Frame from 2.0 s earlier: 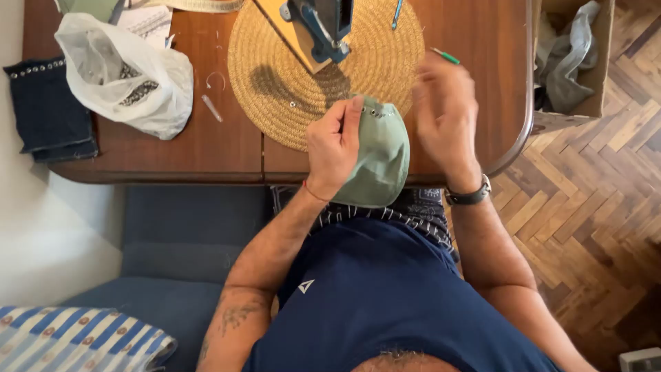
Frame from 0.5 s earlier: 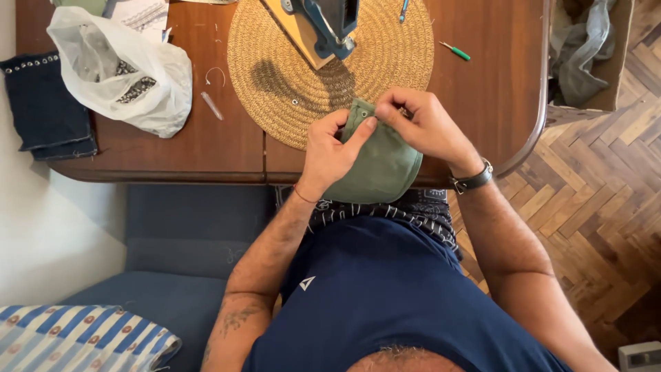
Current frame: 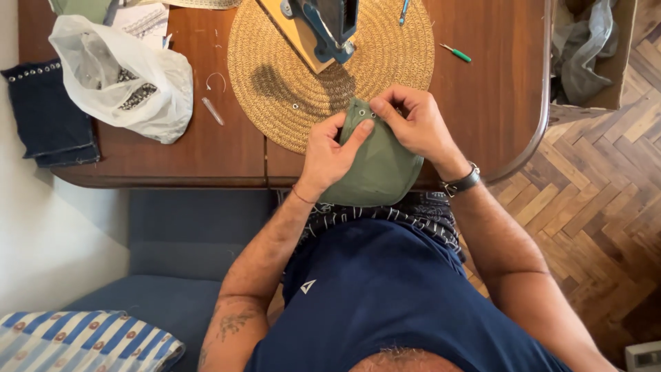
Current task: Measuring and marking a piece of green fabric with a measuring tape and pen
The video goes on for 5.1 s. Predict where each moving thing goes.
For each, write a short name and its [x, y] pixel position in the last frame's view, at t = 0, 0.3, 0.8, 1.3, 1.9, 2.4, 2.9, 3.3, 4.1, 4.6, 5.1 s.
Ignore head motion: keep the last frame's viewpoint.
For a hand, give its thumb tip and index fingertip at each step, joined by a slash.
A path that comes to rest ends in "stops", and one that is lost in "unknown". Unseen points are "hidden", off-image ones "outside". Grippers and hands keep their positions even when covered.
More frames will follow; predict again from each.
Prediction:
green fabric pouch with eyelets: [374, 161] [378, 155] [396, 162] [397, 157] [400, 157] [410, 163] [414, 158] [416, 168] [402, 183] [382, 147] [381, 140]
left hand: [366, 121]/[358, 137] [366, 119]/[363, 133] [387, 133]/[398, 108] [388, 140]/[398, 98] [421, 165]/[435, 119] [436, 188]/[432, 119] [442, 169]/[435, 120] [445, 146]/[435, 115] [417, 168]/[398, 143] [387, 91]/[374, 64] [371, 159]/[374, 117]
right hand: [371, 100]/[373, 112] [395, 105]/[396, 117] [435, 88]/[435, 61] [400, 174]/[437, 110] [423, 177]/[427, 139] [433, 109]/[434, 109] [441, 107]/[441, 113] [443, 128]/[436, 135] [469, 163]/[426, 119] [424, 95]/[439, 61] [398, 164]/[410, 111]

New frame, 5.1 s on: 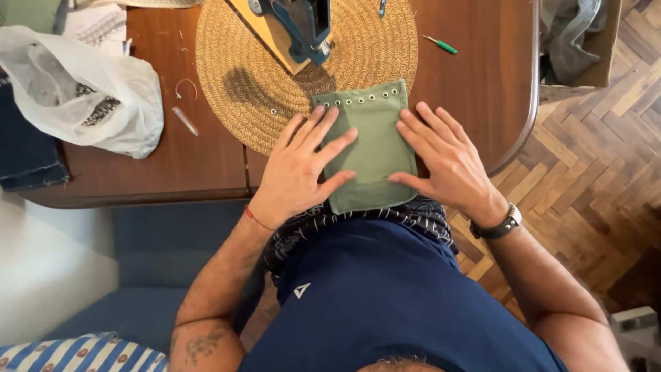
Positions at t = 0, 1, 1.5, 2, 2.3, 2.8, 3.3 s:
green fabric pouch with eyelets: [368, 147] [370, 150] [370, 150] [370, 150] [389, 142] [442, 149] [446, 147]
green-handled seam ripper: [442, 44] [442, 44] [446, 40] [457, 35] stops
left hand: [357, 174]/[358, 130] [287, 139]/[277, 132] [312, 106]/[321, 86] [280, 134]/[275, 130] [405, 183]/[383, 131] [416, 99]/[428, 109] [433, 160]/[439, 102]
right hand: [386, 176]/[395, 122] [472, 99]/[473, 87] [442, 67]/[455, 30] [440, 76]/[450, 76] [412, 133]/[424, 129] [500, 124]/[495, 105] [458, 139]/[491, 94]

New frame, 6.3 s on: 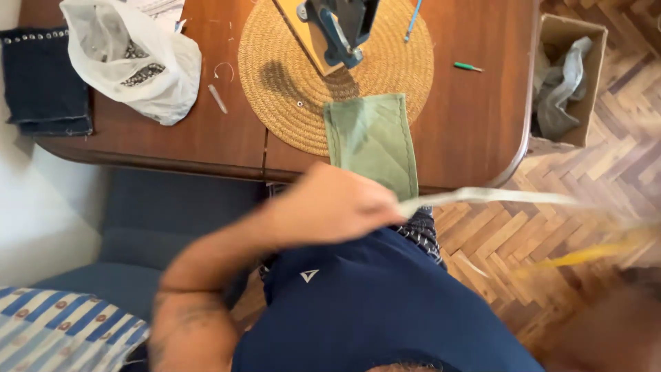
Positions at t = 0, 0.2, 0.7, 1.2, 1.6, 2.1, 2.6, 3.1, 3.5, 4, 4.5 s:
green fabric pouch with eyelets: [372, 147] [372, 147] [369, 150] [372, 146] [374, 148] [371, 151] [369, 145] [370, 140] [365, 145] [357, 146] [352, 139]
yellow and white measuring tape: [496, 195] [447, 165] [373, 117] [386, 112] [397, 116] [389, 89] [403, 86] [433, 148] [430, 159] [421, 151] [401, 134]
left hand: [396, 211]/[380, 213] [421, 196]/[406, 185] [347, 127]/[334, 105] [336, 124]/[339, 96] [344, 148]/[363, 123] [327, 115]/[319, 109] [343, 103]/[333, 104] [348, 100]/[339, 84] [314, 94]/[316, 95] [314, 88]/[308, 103] [340, 125]/[347, 108]
right hand: [583, 165]/[552, 149] [422, 183]/[406, 170] [359, 135]/[348, 115] [386, 130]/[389, 92] [397, 131]/[401, 86] [389, 112]/[417, 113] [394, 109]/[408, 99] [395, 114]/[400, 107] [393, 102]/[396, 113] [392, 90]/[394, 108] [416, 96]/[429, 100]

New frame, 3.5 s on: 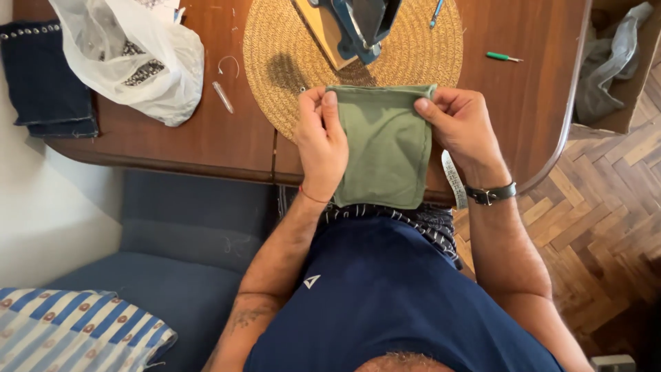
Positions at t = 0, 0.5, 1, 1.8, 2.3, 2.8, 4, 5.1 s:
green fabric pouch with eyelets: [380, 148] [371, 148] [366, 143] [357, 128] [362, 138] stops
yellow and white measuring tape: [453, 178] [446, 169] [431, 162] [400, 147] [366, 112] [362, 117] [398, 125] [432, 120]
left hand: [325, 96]/[327, 95] [325, 87]/[318, 104] [354, 128]/[362, 110] [372, 156]/[374, 159] [326, 119]/[337, 102] [324, 124]/[344, 97] [363, 133]/[350, 90] [342, 99]/[333, 81]
right hand: [413, 99]/[416, 111] [412, 84]/[414, 104] [440, 98]/[455, 103] [402, 150]/[397, 134] [361, 115]/[358, 96] [364, 112]/[357, 98] [403, 139]/[398, 103] [440, 101]/[457, 118]

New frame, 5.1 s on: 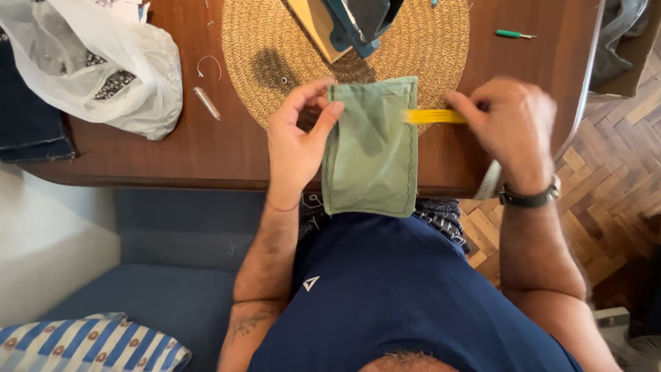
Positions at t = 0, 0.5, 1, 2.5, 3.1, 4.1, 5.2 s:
green fabric pouch with eyelets: [371, 147] [363, 144] [366, 155] [363, 147] [362, 144] [350, 139] [355, 142]
yellow and white measuring tape: [439, 117] [405, 142] [403, 115] [395, 140] [413, 133] [366, 99] [379, 132]
left hand: [341, 106]/[330, 86] [326, 96]/[316, 92] [313, 100]/[307, 100] [342, 122]/[345, 102] [329, 128]/[326, 83] [305, 129]/[325, 96] [317, 130]/[320, 102]
right hand: [447, 97]/[466, 113] [413, 118]/[414, 114] [410, 99]/[414, 110] [396, 116]/[391, 97] [409, 119]/[410, 88] [364, 100]/[360, 95] [353, 91]/[356, 91]

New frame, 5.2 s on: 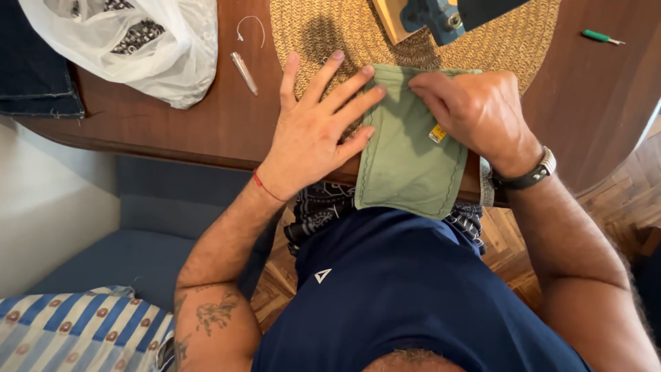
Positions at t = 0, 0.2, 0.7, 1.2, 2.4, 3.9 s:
yellow and white measuring tape: [439, 133] [440, 133] [434, 126] [406, 88] [404, 87] [382, 82]
left hand: [374, 125]/[383, 93] [370, 129]/[384, 99] [364, 126]/[390, 101] [363, 123]/[384, 98] [408, 172]/[387, 101] [435, 187]/[385, 91]
right hand: [417, 83]/[420, 84] [420, 88]/[422, 82] [437, 128]/[426, 125] [391, 84]/[403, 94] [386, 84]/[405, 101] [389, 78]/[405, 101]

